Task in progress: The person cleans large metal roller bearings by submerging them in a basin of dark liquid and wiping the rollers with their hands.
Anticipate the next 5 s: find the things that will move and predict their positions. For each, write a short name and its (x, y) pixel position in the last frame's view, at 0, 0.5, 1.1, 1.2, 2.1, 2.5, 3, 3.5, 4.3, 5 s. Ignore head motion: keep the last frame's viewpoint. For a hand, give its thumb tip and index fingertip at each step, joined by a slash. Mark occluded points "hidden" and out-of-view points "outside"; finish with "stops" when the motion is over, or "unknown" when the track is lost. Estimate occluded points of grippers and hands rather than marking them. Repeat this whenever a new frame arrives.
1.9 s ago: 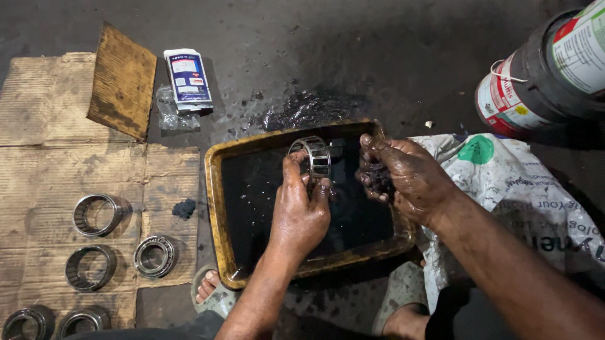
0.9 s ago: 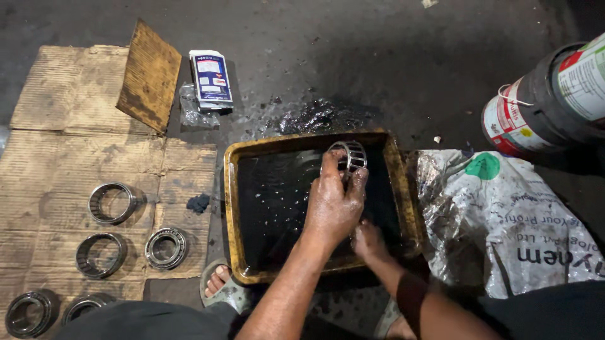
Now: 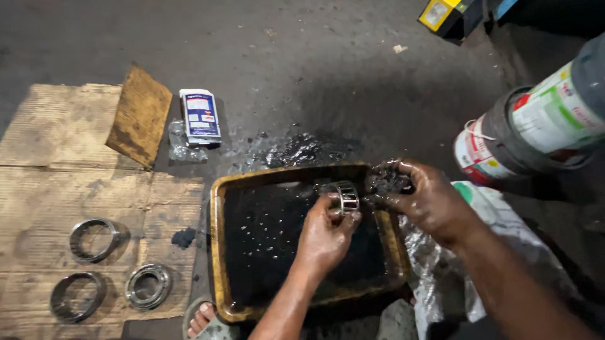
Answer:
metal roller bearing cage: (341, 199) (336, 209) (328, 206) (325, 205) (325, 210) (330, 209) (321, 209) stops
dark oil-soaked scrubbing rag: (388, 180) (357, 185) (378, 171) (351, 194) (349, 189) (371, 181) (353, 193) (356, 189) stops
left hand: (357, 213)/(351, 200) (346, 236)/(344, 217) (344, 225)/(340, 210) (340, 226)/(340, 209) (338, 229)/(340, 216) (336, 237)/(334, 208) (339, 225)/(335, 218) (339, 246)/(324, 213) (340, 240)/(326, 214) (337, 234)/(341, 226)
right hand: (377, 195)/(373, 171) (355, 185)/(349, 181) (371, 175)/(363, 165) (352, 192)/(346, 175) (344, 193)/(343, 193) (365, 185)/(363, 183) (346, 191)/(346, 188) (347, 193)/(350, 183) (348, 196)/(352, 183) (346, 189)/(347, 178)

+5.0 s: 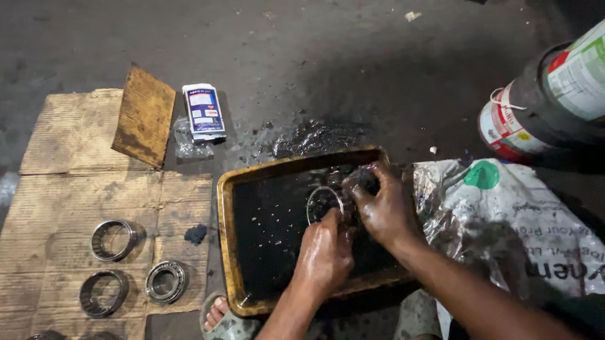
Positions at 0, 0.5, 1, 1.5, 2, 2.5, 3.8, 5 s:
dark oil-soaked scrubbing rag: (361, 182) (365, 183) (355, 186) hidden hidden hidden (370, 185) (378, 178)
left hand: (342, 232)/(346, 223) (343, 234)/(341, 225) (343, 235)/(340, 227) (339, 232)/(344, 218) (351, 238)/(354, 216) (362, 226)/(355, 221) (332, 235)/(337, 208) (336, 228)/(339, 196)
right hand: (349, 185)/(350, 173) (348, 180)/(354, 166) (349, 191)/(357, 187) (366, 244)/(373, 246) (350, 254)/(369, 246) (356, 228)/(348, 219) (355, 194)/(346, 179) (358, 185)/(354, 171)

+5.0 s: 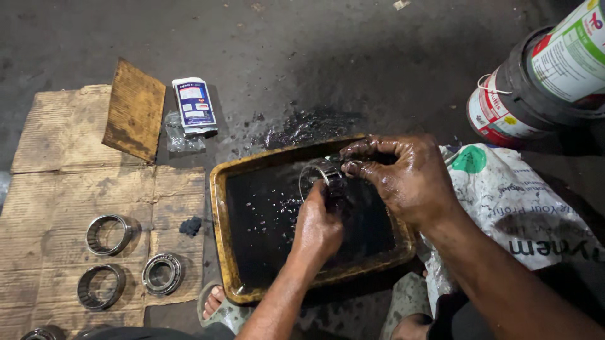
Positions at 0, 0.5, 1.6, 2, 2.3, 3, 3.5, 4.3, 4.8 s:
metal roller bearing cage: (321, 181) (321, 181) (317, 196) (322, 197) (309, 195) (316, 186) (314, 193) (319, 207) (316, 199)
dark oil-soaked scrubbing rag: (369, 160) (344, 176) (346, 185) (350, 175) (340, 187) (357, 172) (347, 183) (350, 193) (343, 193)
left hand: (329, 214)/(332, 182) (334, 200)/(334, 191) (328, 227)/(334, 209) (337, 229)/(334, 195) (327, 216)/(329, 203) (324, 222)/(331, 200) (336, 219)/(331, 199) (321, 209)/(318, 194) (311, 200)/(307, 189)
right hand: (349, 167)/(346, 154) (350, 179)/(351, 158) (333, 191)/(338, 175) (340, 181)/(342, 172) (335, 199)/(341, 168) (344, 169)/(345, 162) (343, 188)/(340, 174) (341, 190)/(340, 190) (330, 208)/(330, 186)

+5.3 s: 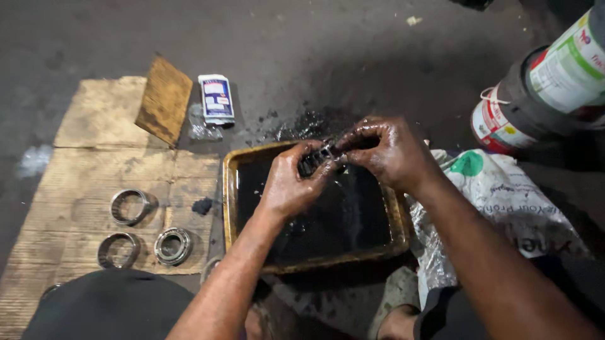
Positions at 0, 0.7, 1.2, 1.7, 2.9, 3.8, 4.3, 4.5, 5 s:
metal roller bearing cage: (319, 159) (318, 149) (308, 140) (306, 150) (307, 156) (312, 157) stops
dark oil-soaked scrubbing rag: (357, 144) (362, 147) (351, 147) (343, 167) (351, 161) (345, 163) (352, 158) (350, 161) (353, 167)
left hand: (333, 163)/(324, 144) (328, 176)/(325, 161) (324, 163)/(320, 147) (311, 176)/(316, 162) (315, 181)/(318, 165) (319, 179)/(321, 162) (324, 173)/(325, 161) (320, 174)/(324, 163) (317, 176)/(327, 163)
right hand: (341, 156)/(338, 143) (351, 151)/(351, 138) (332, 148)/(339, 133) (330, 166)/(330, 153) (335, 161)/(336, 156) (354, 168)/(340, 159) (345, 160)/(344, 154) (336, 162)/(336, 154) (343, 168)/(344, 156)

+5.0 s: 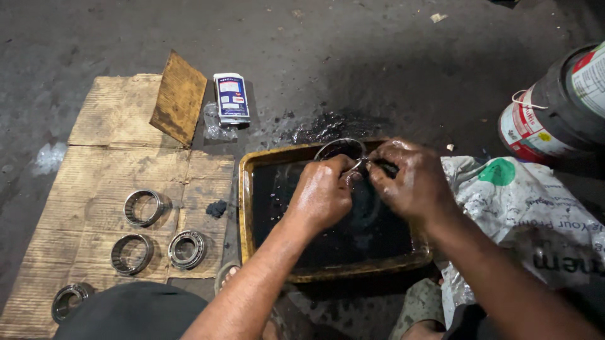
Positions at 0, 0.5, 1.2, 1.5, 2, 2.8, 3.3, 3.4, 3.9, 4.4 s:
dark oil-soaked scrubbing rag: (383, 169) (384, 169) (374, 169) (371, 165) (386, 159) (376, 163) (397, 161) (389, 165) (394, 166) (396, 166)
left hand: (344, 179)/(354, 164) (340, 182)/(348, 171) (349, 181)/(349, 171) (358, 181)/(352, 163) (355, 184)/(353, 172) (357, 174)/(351, 166) (358, 173)/(354, 166) (357, 171)/(353, 163) (351, 182)/(354, 173) (348, 185)/(360, 167)
right hand: (372, 170)/(373, 157) (364, 176)/(364, 160) (375, 178)/(373, 159) (378, 167)/(372, 165) (370, 166)/(375, 155) (385, 166)/(377, 164) (376, 162)/(378, 154) (370, 166)/(376, 152) (373, 171)/(375, 163) (375, 171)/(378, 166)

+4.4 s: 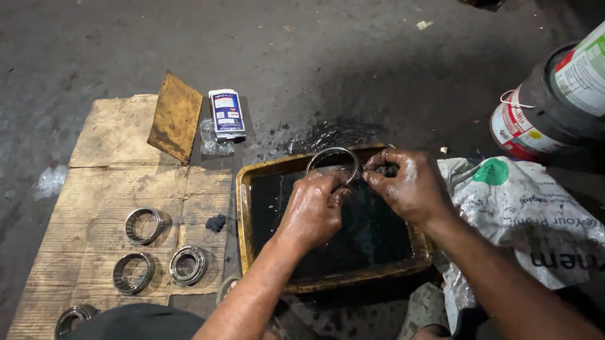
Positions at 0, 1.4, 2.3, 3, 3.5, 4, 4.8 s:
metal roller bearing cage: (334, 167) (330, 161) (302, 148) (328, 155) (330, 162) stops
dark oil-soaked scrubbing rag: (385, 171) (381, 170) (379, 174) (381, 159) (379, 168) stops
left hand: (338, 192)/(349, 174) (343, 189)/(346, 174) (323, 165)/(320, 157) (344, 179)/(344, 159) (344, 192)/(344, 169) (352, 182)/(344, 184) (353, 190)/(344, 181)
right hand: (364, 177)/(367, 171) (363, 178)/(363, 169) (382, 159)/(377, 163) (373, 158)/(370, 145) (359, 173)/(360, 164) (357, 173)/(359, 156) (357, 173)/(359, 166)

